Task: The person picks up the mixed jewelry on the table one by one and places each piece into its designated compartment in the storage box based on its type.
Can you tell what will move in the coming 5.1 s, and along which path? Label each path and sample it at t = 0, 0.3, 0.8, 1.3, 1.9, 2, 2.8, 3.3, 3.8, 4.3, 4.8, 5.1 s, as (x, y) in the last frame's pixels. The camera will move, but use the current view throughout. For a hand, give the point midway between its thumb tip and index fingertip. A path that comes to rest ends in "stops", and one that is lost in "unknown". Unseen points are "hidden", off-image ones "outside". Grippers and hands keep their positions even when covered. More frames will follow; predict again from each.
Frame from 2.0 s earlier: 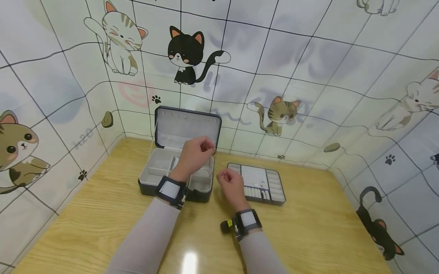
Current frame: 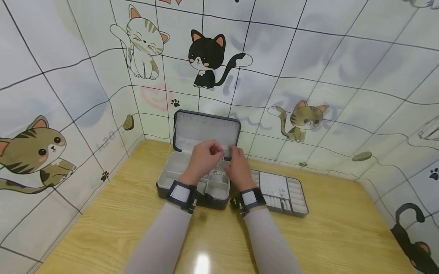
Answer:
thin silver necklace: (222, 164) (221, 163) (221, 161) (219, 160) (223, 149) (224, 148) (226, 138) (230, 137) (229, 137) stops
left hand: (225, 153) (225, 153) (223, 151) (221, 147) (224, 137) (225, 136) (227, 125) (232, 123) (231, 125) (228, 129) (217, 140) (217, 145)

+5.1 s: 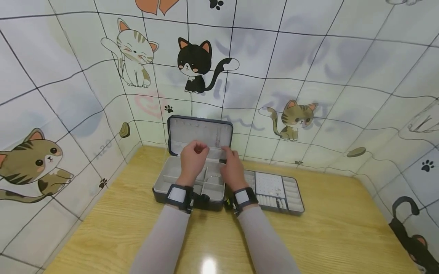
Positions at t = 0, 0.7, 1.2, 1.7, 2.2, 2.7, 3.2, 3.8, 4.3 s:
left hand: (209, 148) (220, 153) (237, 164) (257, 181) (258, 185) (255, 186) (251, 191) (250, 192) (250, 186)
right hand: (226, 156) (232, 162) (257, 169) (287, 172) (297, 176) (301, 185) (298, 195) (297, 194) (300, 192)

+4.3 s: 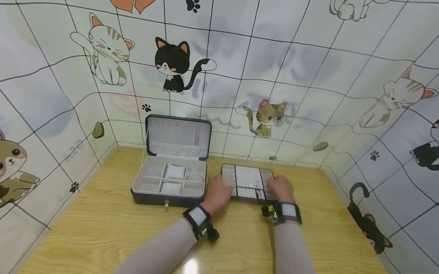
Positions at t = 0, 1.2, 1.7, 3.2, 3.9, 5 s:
jewelry tray with compartments: (249, 183) (249, 177) (242, 173) (213, 166) (203, 167) (185, 165)
left hand: (229, 182) (227, 175) (219, 171) (184, 163) (174, 165) (155, 161)
right hand: (274, 185) (280, 175) (274, 170) (245, 163) (236, 164) (218, 167)

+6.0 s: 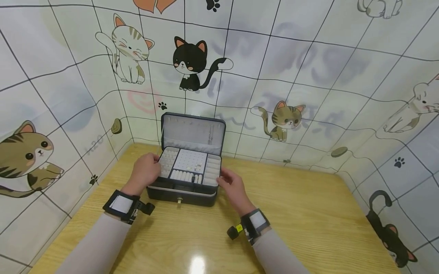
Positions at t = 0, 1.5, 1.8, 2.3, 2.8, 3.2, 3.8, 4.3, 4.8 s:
left hand: (159, 160) (157, 168) (157, 170) (157, 172) (157, 172) (158, 173) (158, 172) stops

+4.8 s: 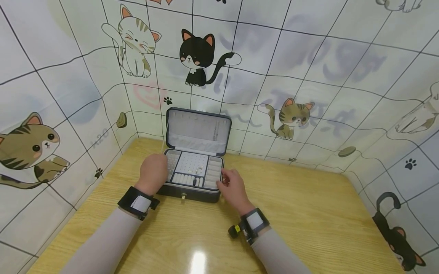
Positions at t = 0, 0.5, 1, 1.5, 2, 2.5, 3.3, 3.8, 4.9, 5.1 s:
left hand: (165, 166) (166, 166) (167, 166) (166, 164) (167, 158) (166, 139) (168, 137) (167, 135) (169, 143) (168, 145)
right hand: (221, 176) (221, 175) (222, 175) (224, 173) (227, 167) (232, 156) (230, 154) stops

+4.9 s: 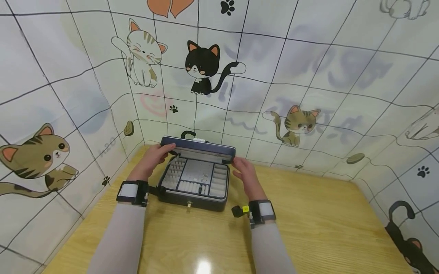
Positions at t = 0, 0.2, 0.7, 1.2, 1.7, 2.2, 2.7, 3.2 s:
navy jewelry box with hinged lid: (197, 170) (196, 172) (195, 176) (193, 178) stops
left hand: (174, 150) (174, 152) (173, 157) (175, 163) (173, 172) (170, 178) (169, 181) (169, 184)
right hand: (236, 158) (235, 159) (235, 164) (233, 169) (231, 175) (229, 182) (228, 184) (228, 186)

